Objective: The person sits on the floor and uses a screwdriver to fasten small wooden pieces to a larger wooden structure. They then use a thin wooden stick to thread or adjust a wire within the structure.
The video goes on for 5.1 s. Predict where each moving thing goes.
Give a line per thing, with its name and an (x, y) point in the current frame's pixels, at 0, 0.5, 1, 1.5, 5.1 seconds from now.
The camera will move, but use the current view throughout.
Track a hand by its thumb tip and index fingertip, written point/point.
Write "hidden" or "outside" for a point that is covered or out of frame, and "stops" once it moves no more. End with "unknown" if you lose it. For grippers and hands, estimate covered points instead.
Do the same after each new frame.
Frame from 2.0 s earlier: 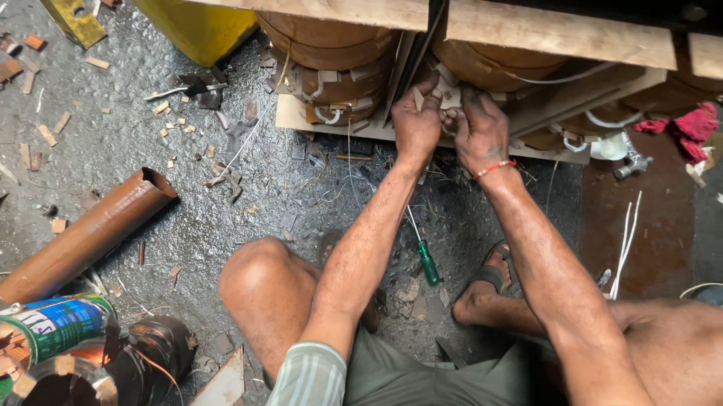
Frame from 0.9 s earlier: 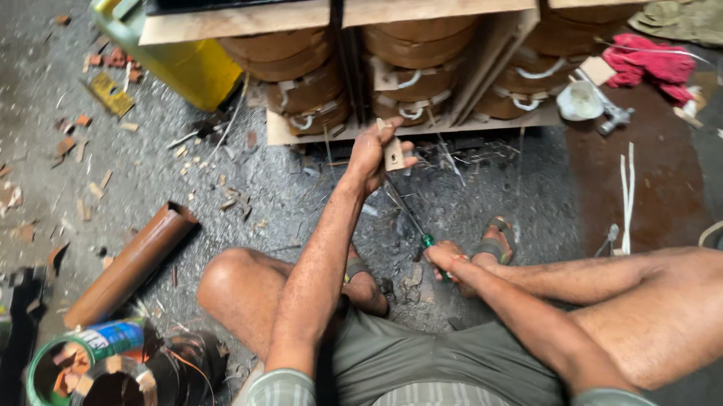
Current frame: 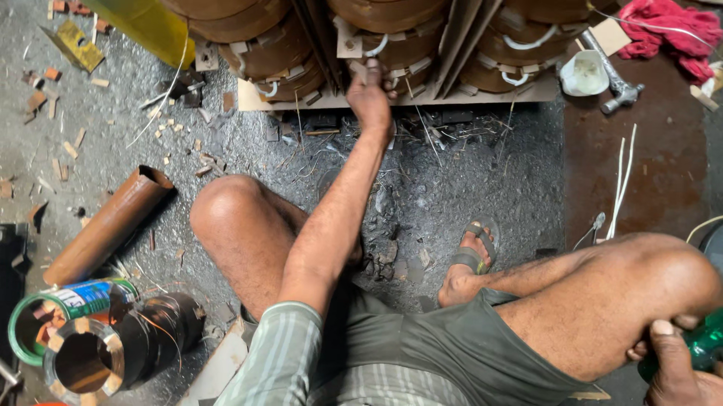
green-handled screwdriver: (698, 342) (708, 318) outside outside (528, 171)
small wooden piece with hole: (364, 72) (380, 80) (397, 88) (393, 51) hidden
left hand: (372, 56)/(381, 63) (383, 51)/(391, 42) (399, 78)/(387, 60) (387, 67)/(382, 38) unknown
right hand: (658, 332)/(659, 337) (664, 312)/(675, 319) (680, 318)/(697, 322) (661, 311)/(671, 314) (521, 260)/(546, 237)

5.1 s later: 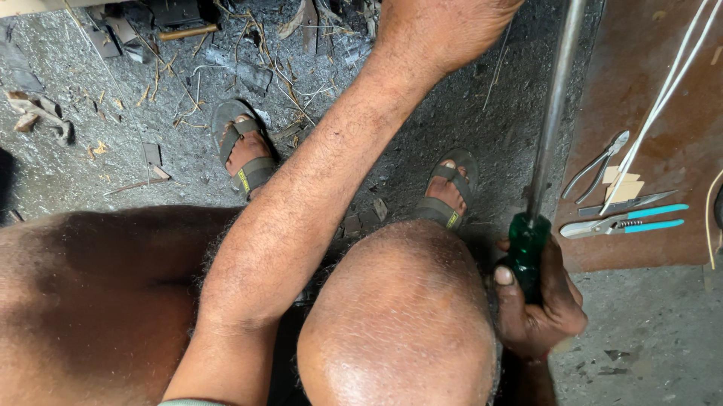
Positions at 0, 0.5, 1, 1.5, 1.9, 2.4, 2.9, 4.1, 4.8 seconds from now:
green-handled screwdriver: (543, 167) (567, 195) (577, 183) (526, 133) (535, 97) (516, 92) (536, 68) (545, 166) (612, 125)
right hand: (504, 263)/(547, 225) (525, 323)/(543, 269) (523, 318)/(541, 269) (500, 240)/(540, 205) (499, 214)/(536, 173) (494, 175)/(515, 150) (513, 163)/(532, 138) (519, 247)/(542, 224) outside

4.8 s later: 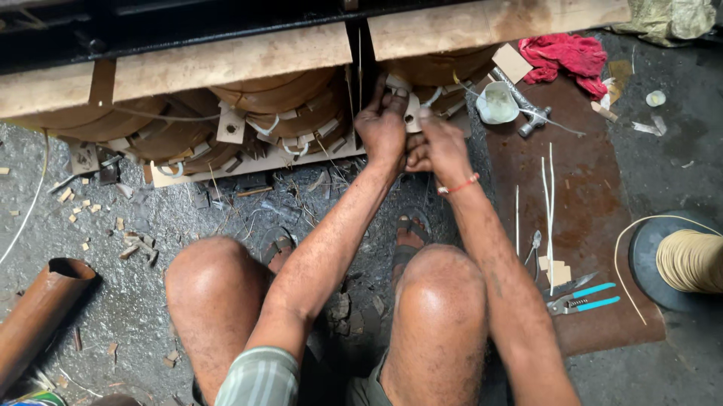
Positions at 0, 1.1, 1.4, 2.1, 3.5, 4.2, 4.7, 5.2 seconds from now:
small wooden piece with hole: (411, 113) (407, 103) (409, 107) (408, 98) (395, 103) stops
thin brown divider board: (203, 121) (203, 121) (203, 121) (203, 121) (203, 121) (203, 121) (203, 121) (196, 96)
left hand: (402, 94)/(389, 77) (395, 103)/(397, 97) (402, 106)/(403, 94) (411, 109)/(415, 107) (263, 140)/(239, 127) (298, 122)/(258, 101) (247, 134)/(233, 121) (237, 113)/(220, 98)
right hand: (427, 123)/(418, 130) (426, 97)/(418, 101) (423, 100)/(419, 107) (428, 93)/(418, 97) (402, 298)/(402, 269) (397, 299)/(391, 276) (383, 162)/(392, 132) (362, 91)/(386, 101)

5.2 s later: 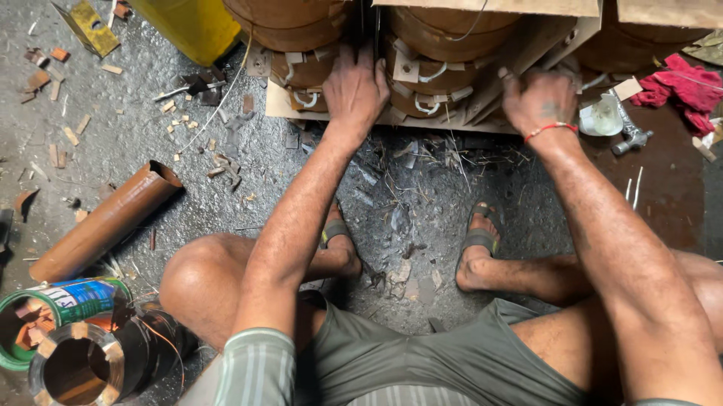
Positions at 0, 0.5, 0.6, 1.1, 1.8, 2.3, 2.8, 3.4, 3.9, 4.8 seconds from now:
thin brown divider board: (376, 32) (378, 35) (377, 36) (373, 59) (374, 56) (374, 61) (375, 55) stops
left hand: (381, 61)/(368, 44) (384, 41)/(372, 49) (383, 41)/(374, 50) (373, 89)/(362, 82) (398, 82)/(388, 64) (415, 91)/(394, 66) (415, 86)/(402, 66) (417, 75)/(417, 60) (411, 73)/(408, 57) (412, 65)/(418, 64)
right hand: (508, 67)/(524, 83) (512, 75)/(522, 94) (510, 74)/(522, 94) (488, 102)/(501, 104) (424, 93)/(426, 75) (436, 89)/(434, 77) (425, 68)/(423, 59) (433, 77)/(430, 65) (429, 77)/(426, 70) (435, 76)/(428, 75)

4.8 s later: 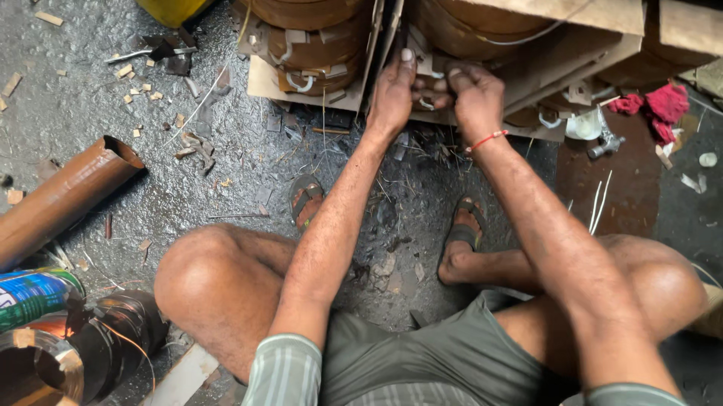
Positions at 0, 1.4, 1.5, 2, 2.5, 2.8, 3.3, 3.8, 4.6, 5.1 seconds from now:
small wooden piece with hole: (578, 92) (578, 92) (578, 92) (578, 92) (578, 92) (564, 92) (560, 88) (569, 89) (578, 82) (578, 82)
small wooden piece with hole: (427, 62) (418, 59) (416, 58) (404, 54) (412, 50) stops
thin brown divider board: (389, 45) (389, 45) (389, 45) (360, 33) (380, 52) stops
left hand: (419, 53)/(423, 51) (434, 67)/(409, 34) (434, 69)/(407, 36) (410, 74)/(382, 39) (460, 135)/(439, 112) (568, 98)/(551, 77) (542, 89)/(545, 93) (543, 103)/(539, 82) (483, 180)/(477, 159) (353, 122)/(344, 113)
right hand: (445, 69)/(437, 67) (439, 79)/(437, 77) (450, 136)/(450, 119) (464, 276)/(461, 253) (550, 192)/(553, 170) (549, 104)/(573, 73) (558, 95)/(563, 78) (562, 109)/(572, 91) (559, 166)/(569, 135) (545, 235)/(544, 195)

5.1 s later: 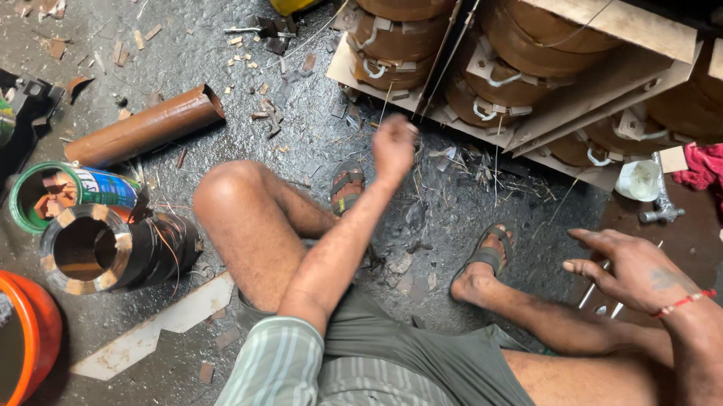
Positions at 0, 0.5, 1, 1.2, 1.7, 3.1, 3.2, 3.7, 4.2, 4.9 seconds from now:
green-handled screwdriver: (587, 295) (587, 295) (578, 333) (580, 325) (618, 283) hidden hidden hidden hidden hidden
left hand: (410, 119)/(405, 111) (362, 129)/(356, 117) (381, 160)/(383, 151) (385, 169)/(386, 162) (417, 222)/(420, 202) (414, 183)/(412, 166) (411, 182)/(409, 167) (404, 185)/(404, 169) (403, 189)/(402, 175) (453, 130)/(453, 97)
right hand: (567, 268)/(576, 232) outside (542, 372)/(547, 372) (554, 359)/(558, 360) (596, 311)/(600, 308) outside outside outside outside outside

